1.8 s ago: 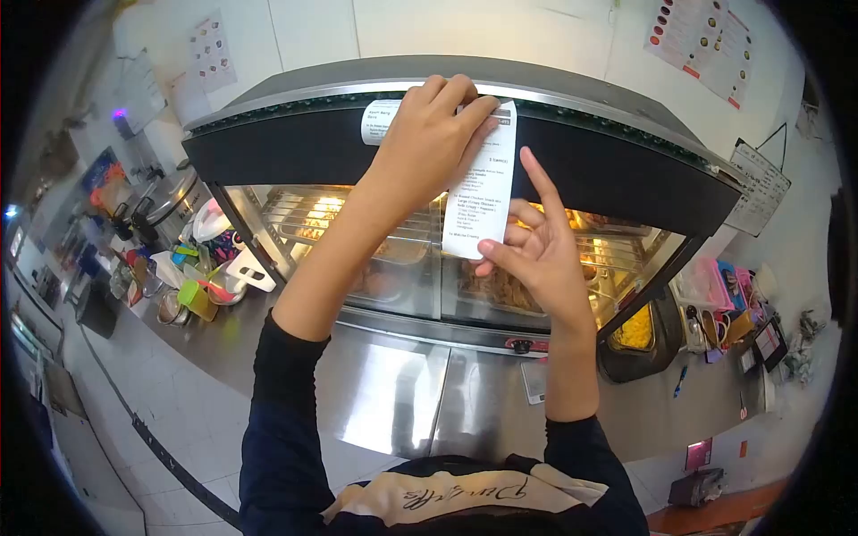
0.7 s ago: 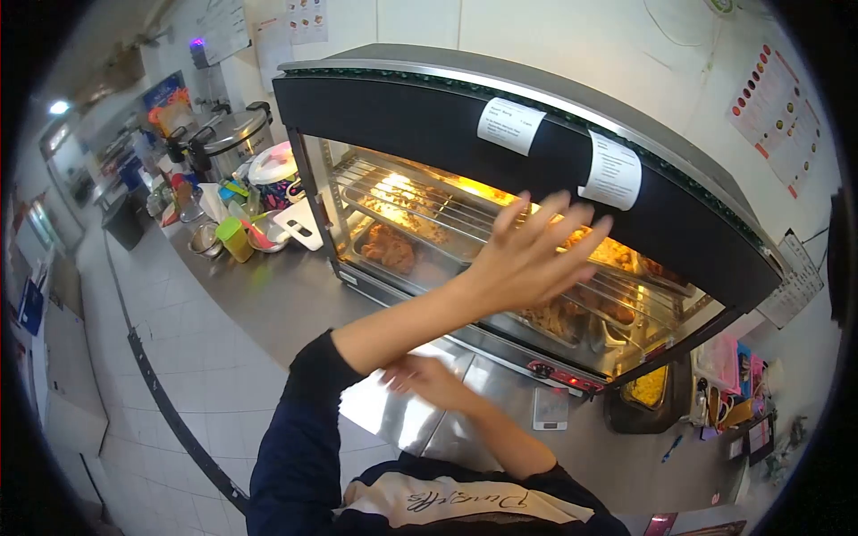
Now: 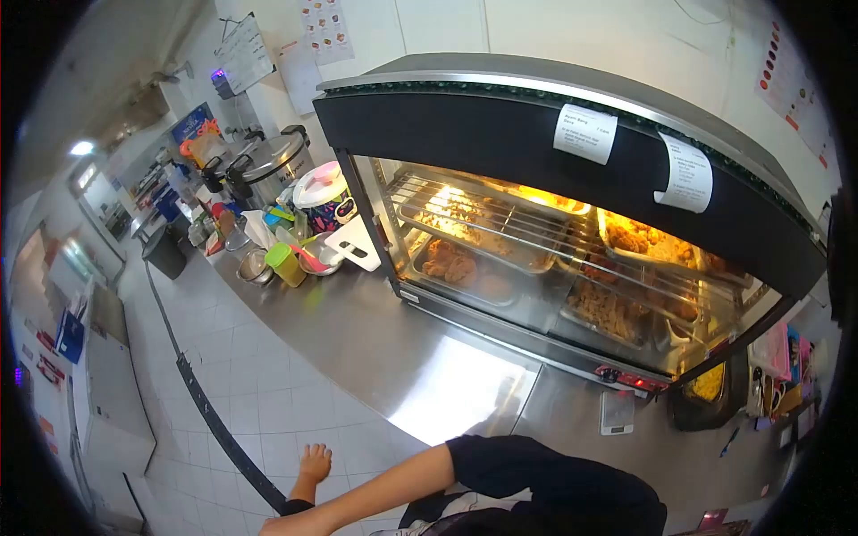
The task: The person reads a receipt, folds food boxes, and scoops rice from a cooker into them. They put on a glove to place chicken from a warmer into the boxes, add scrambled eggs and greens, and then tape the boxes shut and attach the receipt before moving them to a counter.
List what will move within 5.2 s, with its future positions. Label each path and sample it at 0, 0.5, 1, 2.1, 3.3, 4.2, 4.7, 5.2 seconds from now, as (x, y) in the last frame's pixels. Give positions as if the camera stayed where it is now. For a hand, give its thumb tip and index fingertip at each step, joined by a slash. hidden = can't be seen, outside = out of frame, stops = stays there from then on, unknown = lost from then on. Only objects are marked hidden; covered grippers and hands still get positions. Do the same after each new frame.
green and white food box: hidden hidden hidden hidden (206, 168) (212, 174) (213, 169) (179, 169)
left hand: (329, 459)/(328, 451) (199, 459)/(189, 455) (123, 395)/(124, 393) (109, 277)/(112, 275) (188, 176)/(191, 177) (213, 173)/(218, 169) (219, 171)/(222, 166) (168, 173)/(184, 159)
right hand: outside (228, 527)/(224, 524) (207, 513)/(209, 513) (143, 366)/(150, 373) (210, 156)/(210, 151) (210, 167)/(211, 166) (205, 158)/(205, 155) (181, 170)/(181, 165)

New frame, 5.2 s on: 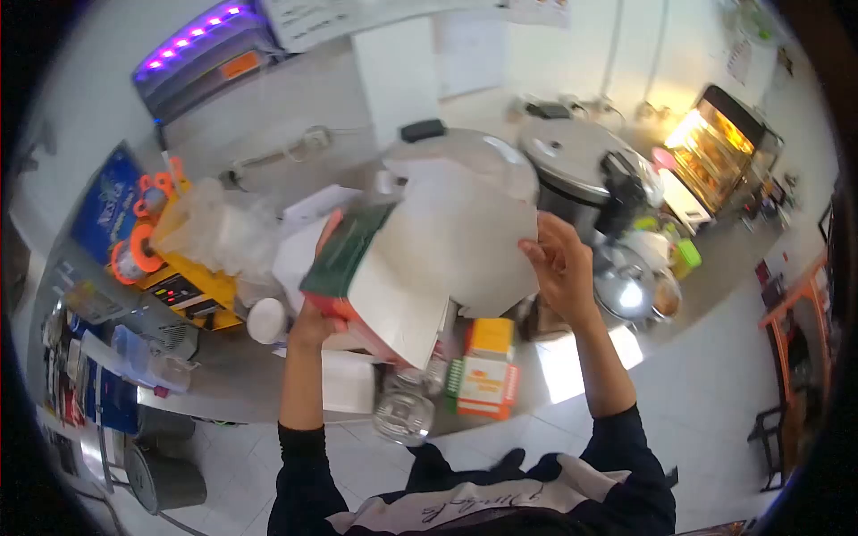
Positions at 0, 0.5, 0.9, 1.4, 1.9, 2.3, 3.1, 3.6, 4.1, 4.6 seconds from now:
green and white food box: (375, 275) (631, 385) (585, 360) (580, 353) stops
red and white food box: (386, 322) (649, 411) (697, 345) (653, 338) (634, 343) stops
large rice cooker lid: (576, 154) (576, 154) (576, 154) (576, 154) (580, 155) (577, 99) (583, 85) (585, 83) (585, 85) (589, 94)
left hand: (344, 330)/(333, 232) (630, 416)/(628, 357) (572, 398)/(558, 361) (625, 298)/(622, 274) (645, 182)/(639, 165) (653, 84)/(623, 49) (650, 55)/(613, 35) (651, 56)/(615, 37) (651, 57)/(616, 38) (656, 70)/(621, 48)
right hand: (523, 245)/(531, 217) (690, 376)/(694, 379) (707, 341)/(708, 336) (667, 344)/(679, 338) (678, 346)/(679, 344) (680, 186)/(679, 177) (582, 204)/(572, 191) (563, 195)/(541, 189) (569, 197)/(548, 189) (644, 172)/(621, 148)

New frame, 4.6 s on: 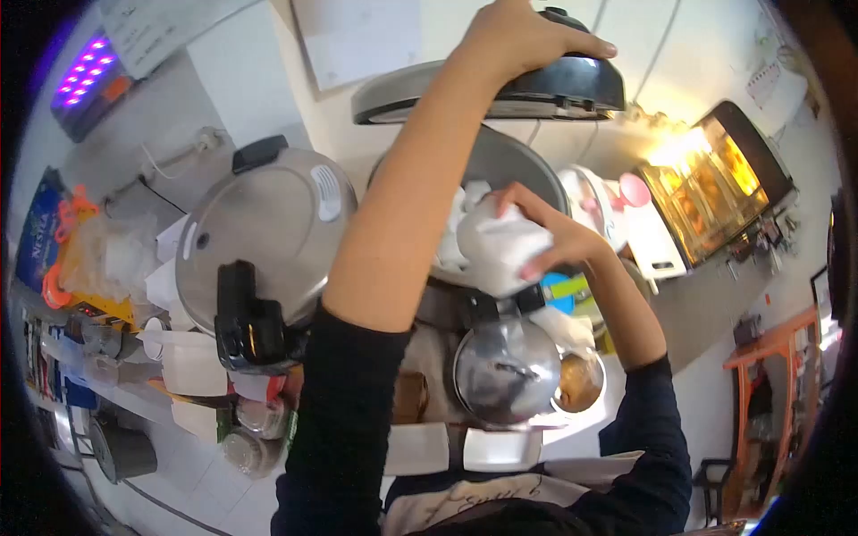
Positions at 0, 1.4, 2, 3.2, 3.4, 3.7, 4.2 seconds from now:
green and white food box: (417, 449) (406, 451) (405, 447) (401, 457) stops
large rice cooker lid: (493, 91) (468, 192) stops
paper-wrapped rice ball: (493, 230) (487, 444) (430, 466) (385, 458) stops
paper-wrapped rice ball: (512, 257) (517, 452) (505, 467) (518, 441) (487, 453) (475, 461) (466, 461)
left hand: (613, 49)/(540, 0) (375, 465)/(372, 454) (364, 457)/(352, 440) (434, 471)/(437, 455) (461, 470)/(461, 447) (464, 466)/(467, 443) (471, 475)/(471, 452)
right hand: (524, 281)/(501, 213) (472, 446)/(490, 431) (431, 471)/(433, 449) (508, 456)/(512, 437) (487, 462)/(493, 443) (500, 457)/(477, 453) (472, 462)/(479, 453)

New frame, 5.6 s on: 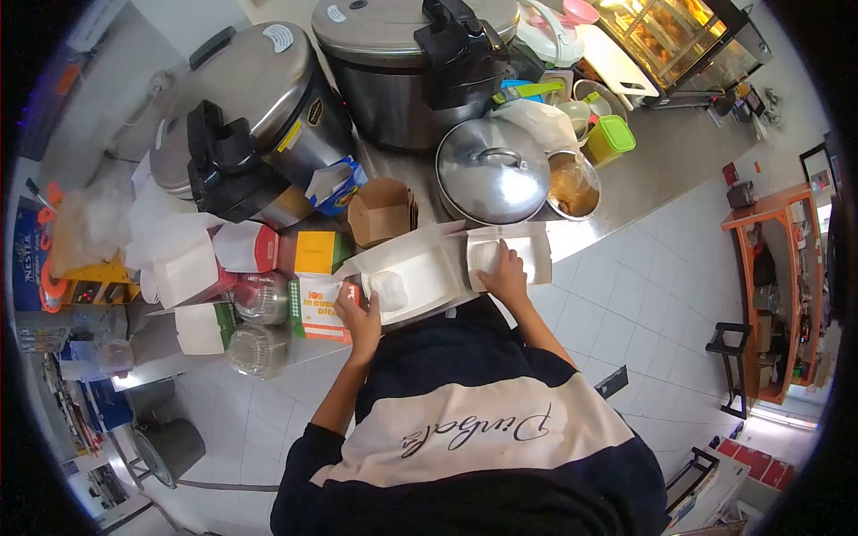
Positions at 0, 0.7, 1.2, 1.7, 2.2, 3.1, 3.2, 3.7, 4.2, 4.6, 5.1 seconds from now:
green and white food box: (408, 280) (412, 280) (416, 284) (627, 239) (663, 166) (704, 136) stops
red and white food box: (508, 257) (498, 260) (599, 292) (688, 228) (719, 195) (713, 124) stops
paper-wrapped rice ball: (389, 291) (392, 281) (391, 296) (616, 242) (655, 173) hidden hidden hidden hidden hidden (698, 140)
paper-wrapped rice ball: (488, 259) (468, 265) (555, 293) (651, 222) (697, 194) (684, 126) stops
left hand: (372, 293)/(348, 283) (409, 286)/(364, 268) (376, 286)/(373, 289) (623, 219)/(619, 225) (672, 160)/(661, 154) (700, 120)/(696, 117) (715, 128)/(714, 123) (740, 147)/(743, 143) (736, 138)/(739, 133) (749, 147)/(752, 140) (755, 150)/(756, 148)
right hand: (477, 273)/(503, 241) (534, 248)/(541, 246) (630, 288)/(627, 286) (710, 245)/(699, 242) (738, 210)/(729, 211) (714, 128)/(710, 126) (705, 127)/(702, 128) (724, 110)/(716, 105) (720, 133)/(713, 120) (726, 118)/(715, 118) (745, 113)/(734, 102)

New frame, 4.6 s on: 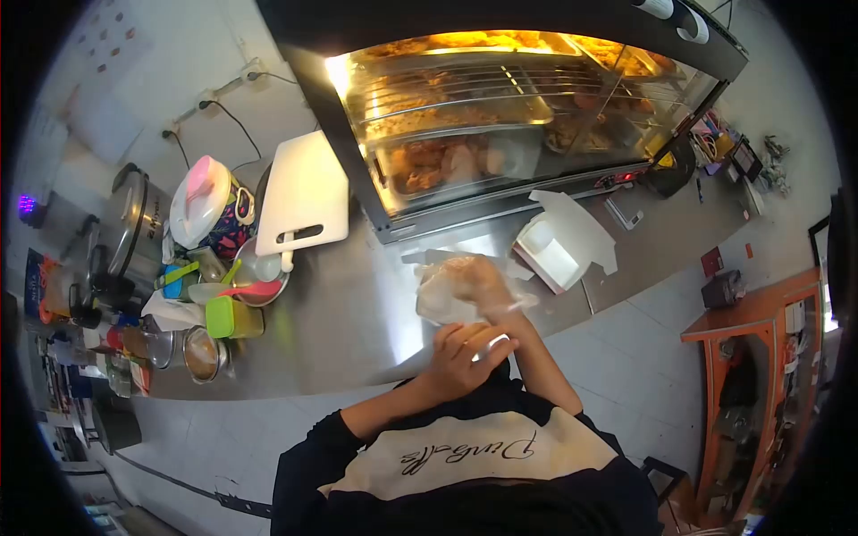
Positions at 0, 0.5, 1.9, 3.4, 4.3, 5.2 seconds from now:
dark fried chicken piece: hidden hidden hidden hidden (491, 108) (537, 259)
left hand: (506, 348)/(503, 338) (622, 315)/(628, 308) (447, 214)/(431, 212) (415, 372)/(415, 374) (378, 341)/(413, 338) (378, 337)/(407, 343)
right hand: (466, 268)/(451, 264) (628, 216)/(593, 194) (643, 188)/(644, 179) (447, 116)/(463, 125) (500, 86)/(486, 84) (529, 258)/(532, 242)

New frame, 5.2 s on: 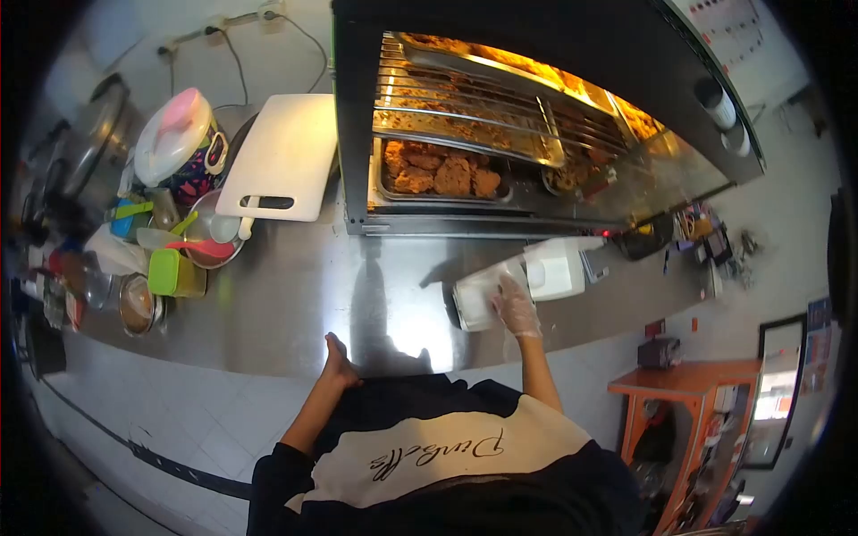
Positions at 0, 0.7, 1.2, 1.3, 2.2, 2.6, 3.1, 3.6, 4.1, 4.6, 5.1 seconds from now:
golden fried chicken piece: hidden hidden hidden hidden (576, 273) (558, 265) stops
white cutting board: (282, 157) (282, 157) (282, 157) (282, 157) (282, 157) (282, 157) (272, 150) (256, 102) (259, 113) (271, 129) (269, 134)
black stone pestle: hidden hidden hidden hidden hidden hidden hidden hidden (323, 234) (512, 297) (509, 287)
left hand: (323, 331)/(350, 341) (325, 340)/(338, 339) (324, 338)/(348, 338) (328, 338)/(355, 337) (329, 341)/(352, 352) (331, 342)/(309, 347) (246, 208)/(264, 205) (234, 125)/(256, 127) (217, 148)/(237, 146) (212, 161)/(230, 157) (215, 165)/(232, 162)
right hand: (496, 291)/(503, 276) (525, 96)/(532, 85) (518, 102)/(526, 93) (516, 110)/(524, 99) (590, 269)/(586, 268) (571, 276)/(578, 271) (350, 297)/(346, 286) (265, 176)/(284, 152) (341, 232)/(329, 225) (490, 302)/(514, 287) (501, 289)/(510, 279)

